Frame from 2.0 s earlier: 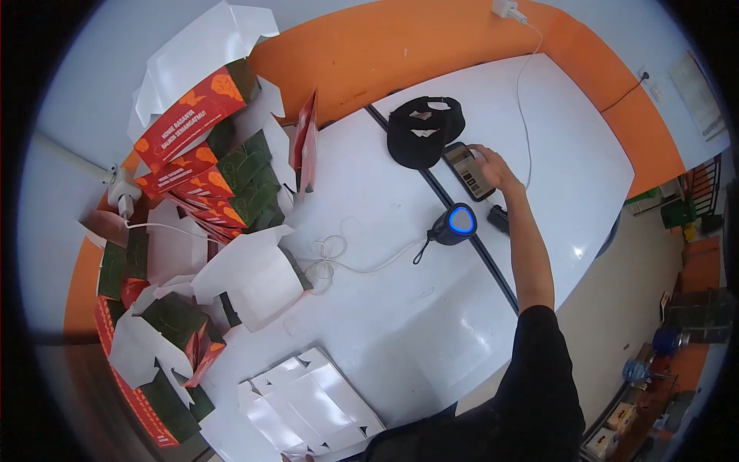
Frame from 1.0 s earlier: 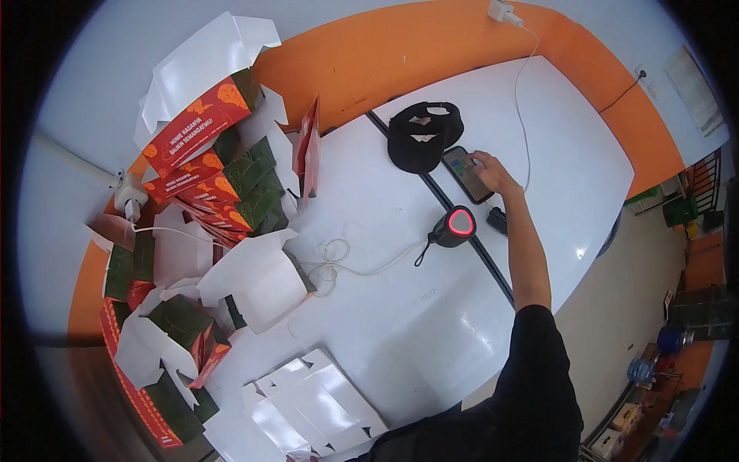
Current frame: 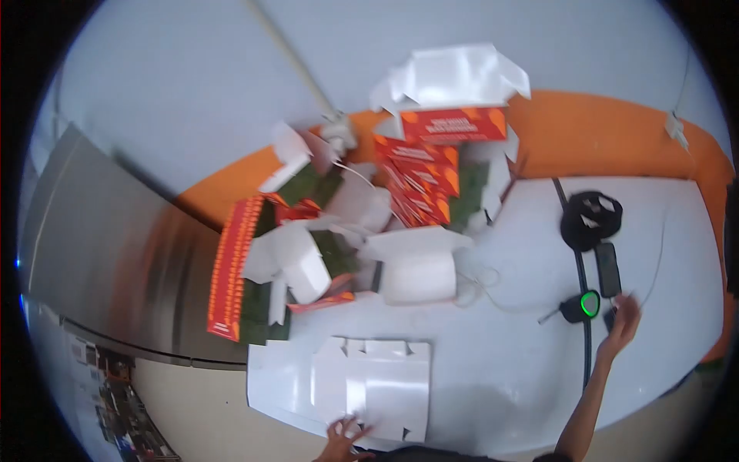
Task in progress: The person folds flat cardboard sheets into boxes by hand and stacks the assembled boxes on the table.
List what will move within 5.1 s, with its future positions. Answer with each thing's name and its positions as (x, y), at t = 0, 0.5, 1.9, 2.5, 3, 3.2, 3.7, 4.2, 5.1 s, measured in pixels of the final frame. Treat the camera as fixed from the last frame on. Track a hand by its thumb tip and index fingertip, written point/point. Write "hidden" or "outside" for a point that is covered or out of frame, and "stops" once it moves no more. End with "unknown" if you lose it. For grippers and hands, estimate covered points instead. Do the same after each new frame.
red and green cardboard box with white inside: (374, 387) (374, 378) (349, 390) (358, 384) (376, 384) (376, 415) (394, 374) (401, 398) (382, 403)
left hand: (373, 457)/(369, 428) (374, 439)/(379, 429) (338, 452)/(337, 446) (342, 420)/(332, 411) (354, 461)/(330, 448) (375, 454)/(320, 422) (374, 426)/(381, 413) (366, 444)/(369, 431) (349, 441)/(344, 436)
right hand: (621, 311)/(627, 297) (410, 451)/(414, 427) (379, 434)/(382, 426) (363, 435)/(365, 429) (363, 437)/(366, 430) outside/(346, 440) (368, 443)/(355, 422) (389, 438)/(384, 430) outside

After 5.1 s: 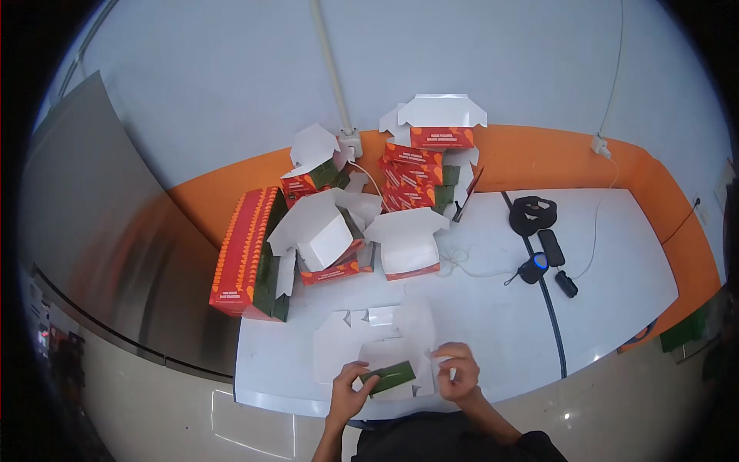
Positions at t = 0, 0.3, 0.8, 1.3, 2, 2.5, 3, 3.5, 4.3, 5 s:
red and green cardboard box with white inside: (395, 352) (395, 353) (398, 350) (400, 341) (392, 318) (412, 238) stops
red and green cardboard box with white inside: hidden hidden hidden hidden (347, 346) (347, 346) (372, 352) (401, 377) (303, 375) (261, 369)
left hand: (378, 380)/(372, 377) (387, 387)/(382, 383) (396, 387)/(393, 382) (403, 376)/(403, 370) (422, 363)/(419, 345) (396, 413)/(399, 392) (391, 398)/(393, 390) (383, 375)/(383, 374) (372, 386)/(373, 384) (354, 392)/(357, 389)
right hand: (437, 367)/(437, 355) (403, 381)/(397, 362) (407, 378)/(406, 365) (411, 373)/(407, 364) (408, 380)/(419, 329) (431, 264)/(448, 223) (418, 409)/(415, 386) (427, 381)/(431, 375) (382, 391)/(384, 383) (375, 403)/(372, 394)

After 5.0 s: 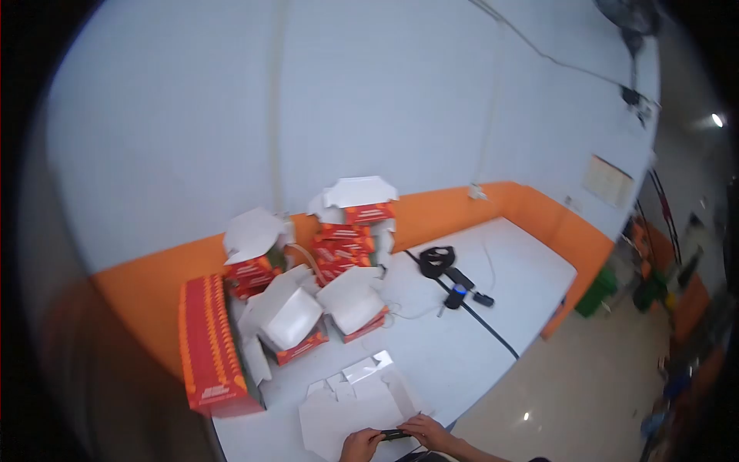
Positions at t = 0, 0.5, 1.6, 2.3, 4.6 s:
red and green cardboard box with white inside: (358, 413) (330, 443) (429, 349) (424, 363) hidden
left hand: (382, 434)/(381, 432) (360, 433)/(356, 424) (436, 378)/(431, 367) (414, 400)/(408, 396) unknown
right hand: (407, 431)/(400, 425) (398, 414)/(395, 410) (432, 399)/(420, 395) (422, 392)/(412, 374) unknown

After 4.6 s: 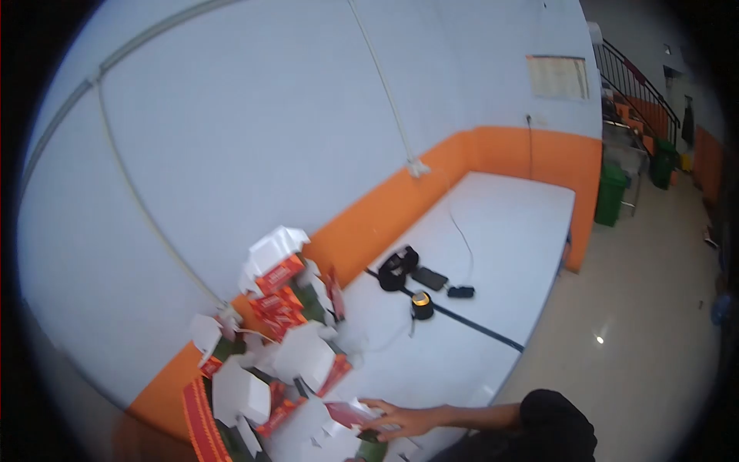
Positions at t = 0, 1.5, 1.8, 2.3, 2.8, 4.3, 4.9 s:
red and green cardboard box with white inside: (309, 437) (309, 437) (309, 437) (321, 456) (319, 456) outside (316, 445)

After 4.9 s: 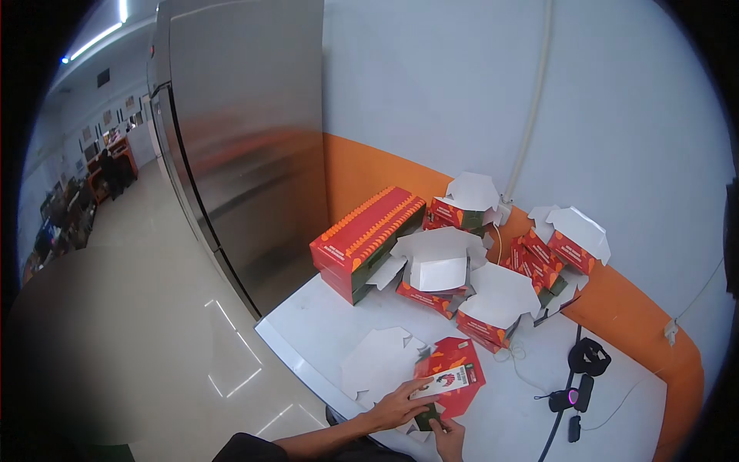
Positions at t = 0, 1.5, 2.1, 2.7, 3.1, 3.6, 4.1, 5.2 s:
red and green cardboard box with white inside: (448, 381) (472, 377) (442, 378) (445, 384) (435, 394) (417, 386) (442, 403) (483, 415)
left hand: (426, 409)/(436, 398) (426, 399)/(424, 375) (400, 398)/(400, 401) (437, 389)/(442, 380) (429, 409)/(434, 402) (399, 404)/(397, 403) (440, 423)/(439, 421) (462, 446)/(467, 442)
right hand: (430, 421)/(433, 416) (469, 380)/(473, 372) (415, 419)/(420, 404) (440, 405)/(436, 400) (436, 415)/(434, 402) (445, 419)/(447, 403) (454, 426)/(461, 416) (436, 447)/(485, 433)

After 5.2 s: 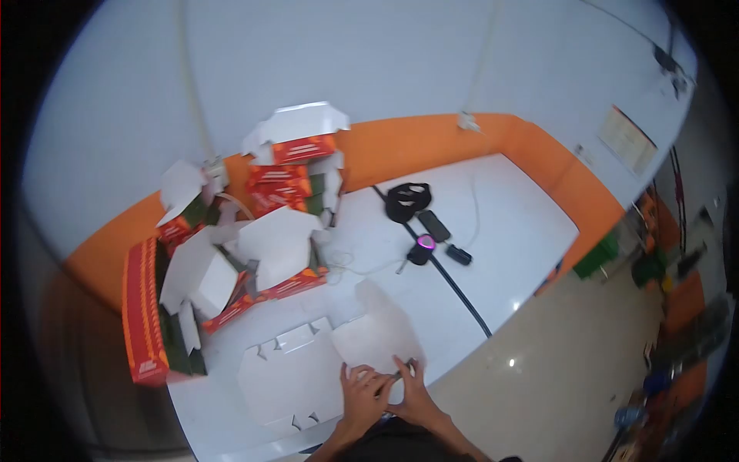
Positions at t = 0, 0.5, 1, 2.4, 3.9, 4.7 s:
red and green cardboard box with white inside: (375, 337) (373, 265) (270, 238) stops
red and green cardboard box with white inside: (289, 379) (289, 379) (289, 379) (281, 375) (297, 369) (348, 338)
left hand: (391, 384)/(390, 378) (321, 422)/(310, 399) (311, 422)/(311, 417) (287, 393)/(274, 378) (307, 393)/(306, 392) (357, 388)/(348, 370)
right hand: (379, 403)/(393, 358) (361, 335)/(402, 287) (293, 297)/(303, 261) (329, 394)/(325, 391) (360, 389)/(349, 375) (363, 380)/(357, 378)

